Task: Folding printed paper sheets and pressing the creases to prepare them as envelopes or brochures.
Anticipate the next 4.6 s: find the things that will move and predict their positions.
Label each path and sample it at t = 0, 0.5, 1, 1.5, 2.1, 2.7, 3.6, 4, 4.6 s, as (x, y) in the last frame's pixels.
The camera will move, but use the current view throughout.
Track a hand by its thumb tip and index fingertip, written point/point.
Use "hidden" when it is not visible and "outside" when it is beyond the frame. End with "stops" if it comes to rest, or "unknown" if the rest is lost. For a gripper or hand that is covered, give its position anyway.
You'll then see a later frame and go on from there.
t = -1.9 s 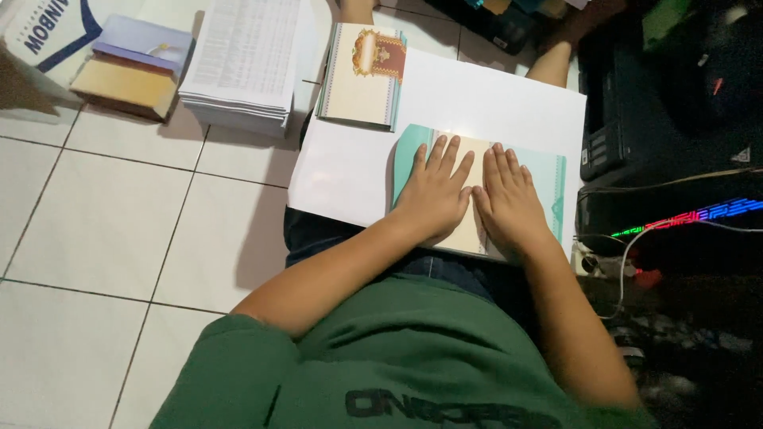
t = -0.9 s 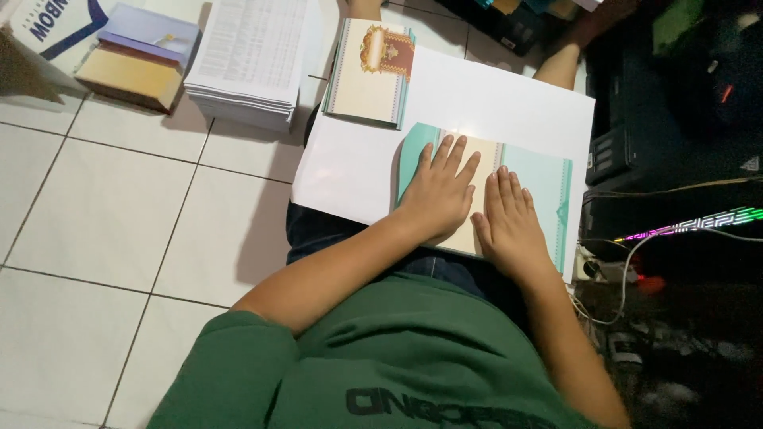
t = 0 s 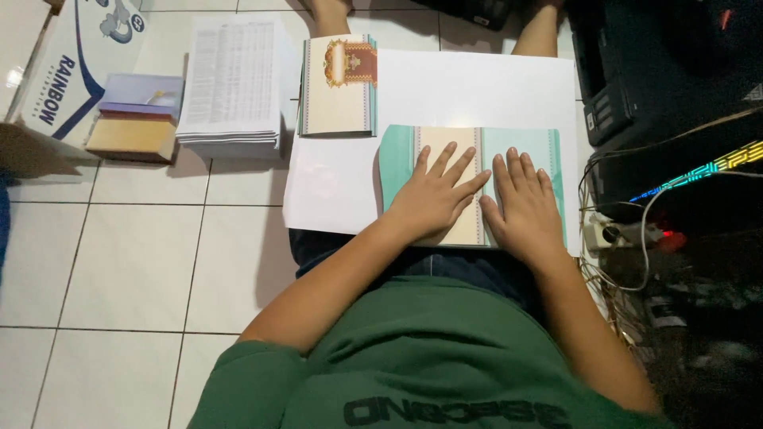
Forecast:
teal and cream printed card sheet: (439, 182) (440, 184) (440, 185) (441, 186) (441, 186) (440, 185) (422, 78) (404, 115) (515, 198)
left hand: (472, 198)/(487, 174) (475, 209)/(487, 177) (477, 209)/(486, 177) (476, 208)/(485, 175) (476, 257)/(485, 178) (465, 254)/(487, 197) (388, 132)/(406, 98) (365, 124)/(362, 110) (463, 238)/(495, 238)
right hand: (482, 197)/(497, 160) (487, 195)/(498, 160) (490, 196)/(500, 161) (490, 196)/(500, 161) (489, 197)/(500, 162) (498, 191)/(499, 161) (495, 191)/(498, 162) (492, 193)/(499, 165) (587, 174)/(533, 162)

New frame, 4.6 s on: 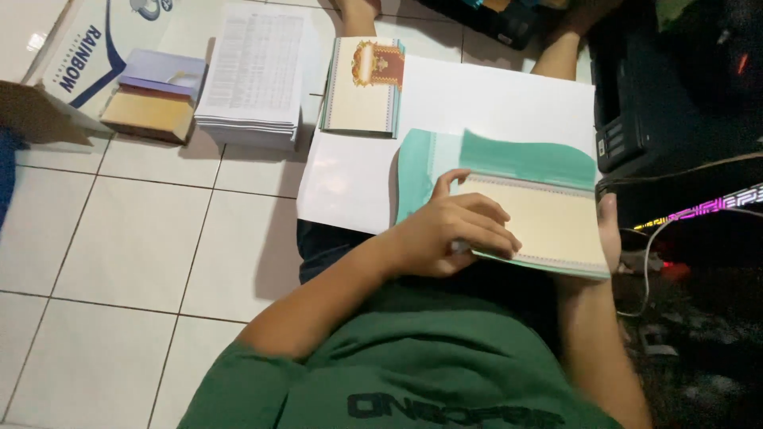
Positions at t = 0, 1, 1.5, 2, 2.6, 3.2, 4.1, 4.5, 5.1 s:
teal and cream printed card sheet: (531, 212) (460, 206) (459, 204) (458, 203) (467, 200) (458, 200) (467, 209) stops
left hand: (478, 246)/(512, 248) (465, 192)/(471, 161) (460, 188)/(464, 156) (465, 192)/(468, 190) (495, 216)/(505, 202) (484, 211)/(497, 199) (466, 195)/(465, 159) stops
right hand: (601, 195)/(548, 178) (480, 201)/(491, 164) (478, 209)/(482, 171) (467, 248)/(486, 189) (532, 213)/(531, 182) (518, 223)/(492, 205) (477, 195)/(475, 157) (480, 209)/(481, 168) (480, 205)/(479, 166)

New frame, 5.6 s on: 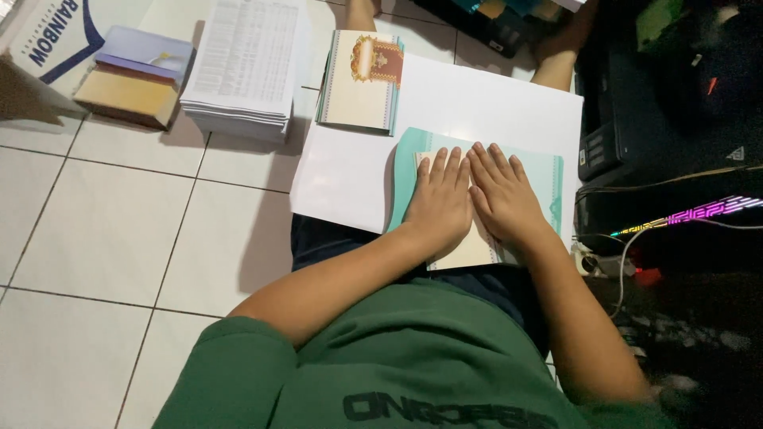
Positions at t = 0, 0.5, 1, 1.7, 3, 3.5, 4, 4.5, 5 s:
teal and cream printed card sheet: (458, 209) (458, 208) (454, 207) (455, 204) (371, 66) (362, 84) stops
teal and cream printed card sheet: (507, 185) (507, 185) (507, 185) (507, 185) (507, 185) (507, 185) (486, 195) stops
left hand: (466, 195)/(466, 161) (466, 195)/(467, 161) (461, 194)/(461, 159) (476, 260)/(475, 200) (345, 96)/(332, 74) (459, 158)/(464, 131) (493, 225)/(495, 185) (491, 222)/(495, 186) (488, 219)/(493, 185)
right hand: (471, 188)/(470, 153) (471, 188)/(471, 152) (474, 222)/(474, 184) (483, 229)/(490, 192) (488, 208)/(486, 201) (490, 200)/(488, 193) (551, 217)/(565, 204) (513, 158)/(510, 144) (529, 157)/(520, 144)

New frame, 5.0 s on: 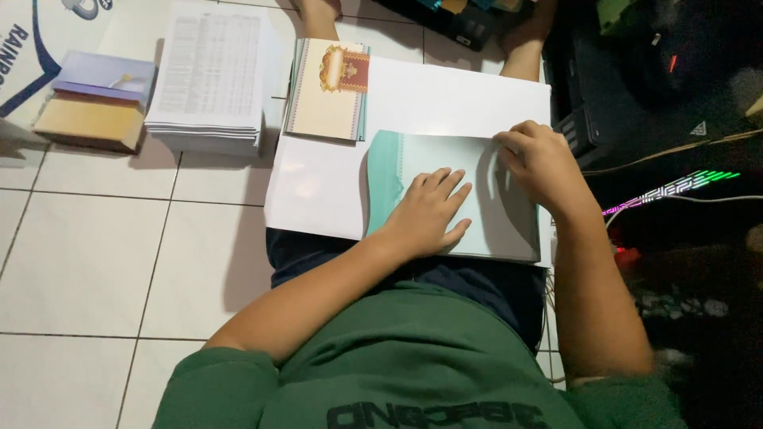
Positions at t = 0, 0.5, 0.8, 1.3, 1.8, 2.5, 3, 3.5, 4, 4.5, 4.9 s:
teal and cream printed card sheet: (455, 197) (459, 193) (448, 194) (418, 200) (422, 200) (437, 204) (437, 208) (410, 225) (445, 232) (454, 215) (422, 219)
left hand: (468, 219)/(470, 184) (466, 217)/(469, 183) (438, 182)/(448, 189) (440, 190)/(449, 164) (430, 190)/(443, 161) (451, 212)/(467, 194) (434, 247)/(477, 198) (426, 239)/(454, 193) (428, 188)/(434, 176) (425, 181)/(418, 131) (444, 195)/(435, 164)
right hand: (505, 154)/(495, 141) (563, 187)/(527, 191) (474, 244)/(463, 212) (464, 221)/(458, 190) (450, 228)/(461, 190) (472, 226)/(490, 187) (539, 211)/(532, 182) (549, 208)/(538, 178) (539, 209)/(527, 181) (481, 225)/(481, 193) (470, 232)/(452, 208)

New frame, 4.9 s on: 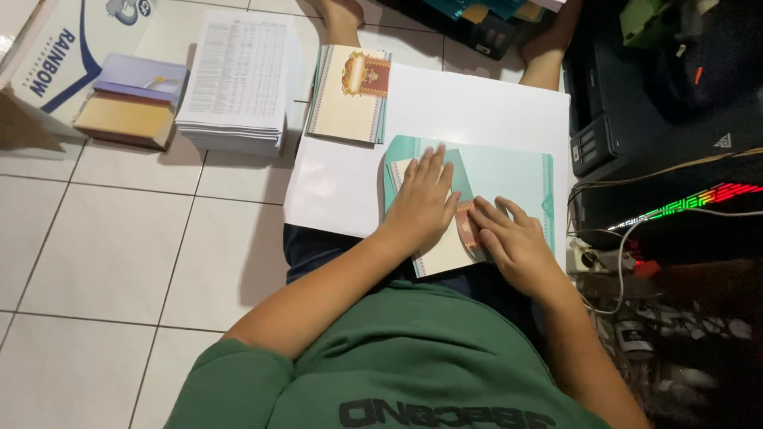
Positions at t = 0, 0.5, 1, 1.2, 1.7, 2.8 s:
left hand: (459, 195)/(450, 164) (454, 194)/(447, 167) (442, 193)/(448, 165) (436, 186)/(445, 174) (468, 207)/(473, 199) (448, 196)/(470, 177)
right hand: (485, 232)/(466, 208) (478, 218)/(460, 183) (471, 194)/(451, 162) (481, 238)/(468, 202) (515, 208)/(497, 195) (482, 247)/(491, 237)

